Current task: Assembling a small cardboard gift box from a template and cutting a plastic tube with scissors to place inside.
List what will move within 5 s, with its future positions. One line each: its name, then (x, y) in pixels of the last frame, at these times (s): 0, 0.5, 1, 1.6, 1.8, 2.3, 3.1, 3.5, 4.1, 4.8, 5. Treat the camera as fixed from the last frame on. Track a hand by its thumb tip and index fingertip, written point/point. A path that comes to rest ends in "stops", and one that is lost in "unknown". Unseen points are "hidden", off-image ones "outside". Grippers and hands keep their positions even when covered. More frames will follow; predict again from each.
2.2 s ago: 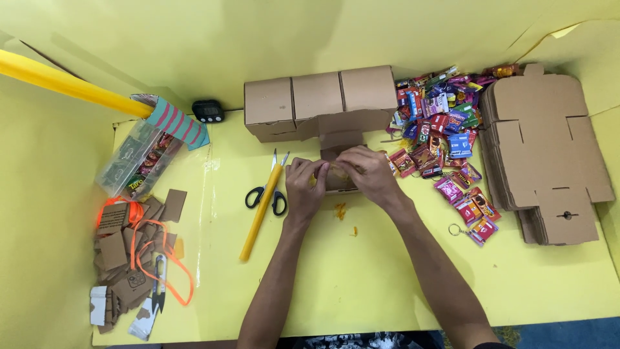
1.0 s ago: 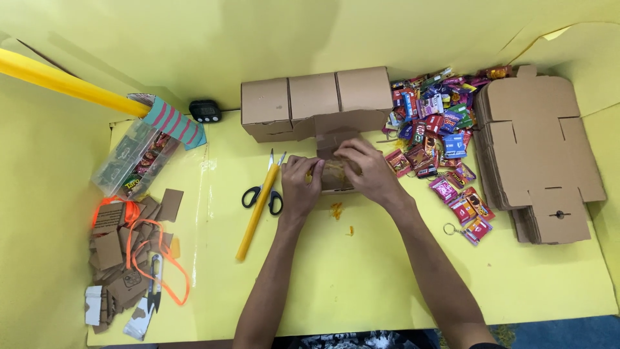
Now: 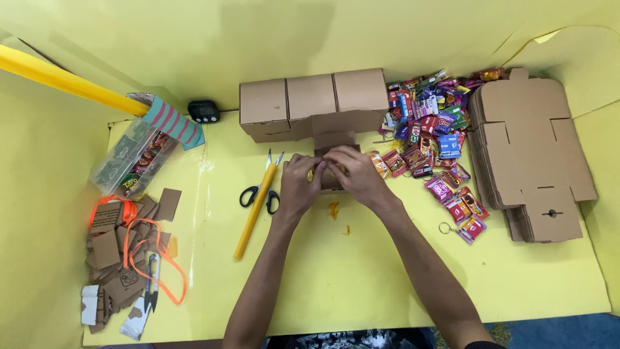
bunch of thin yellow plastic strips: (316, 170) (312, 170) (314, 171) (309, 170) (294, 174) (271, 173) (312, 171) (319, 173) (313, 169) stops
left hand: (325, 163)/(326, 163) (319, 163)/(320, 165) (326, 163)/(325, 165) (315, 164)/(314, 165) (307, 164)/(306, 165) (277, 168)/(277, 161) (321, 165)/(321, 163) (329, 165)/(330, 164) (321, 163)/(321, 162) stops
right hand: (332, 166)/(325, 159) (342, 156)/(336, 155) (332, 165)/(325, 158) (342, 161)/(337, 159) (343, 157)/(337, 156) (345, 155)/(340, 154) (348, 158)/(343, 154) (336, 166)/(329, 158) (341, 162)/(337, 159) (341, 160)/(336, 157) (339, 159)/(332, 156)

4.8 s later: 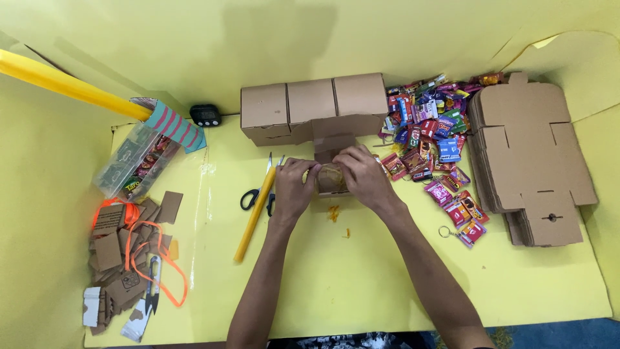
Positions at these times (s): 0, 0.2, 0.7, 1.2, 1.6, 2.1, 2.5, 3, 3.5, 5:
right hand: (340, 164)/(335, 161) (338, 163)/(330, 160) (335, 164)/(331, 162) (336, 165)/(328, 158) (333, 165)/(328, 165) (330, 172)/(323, 165) (336, 164)/(332, 162) (334, 164)/(331, 163) (332, 168)/(327, 166) (339, 166)/(333, 162)

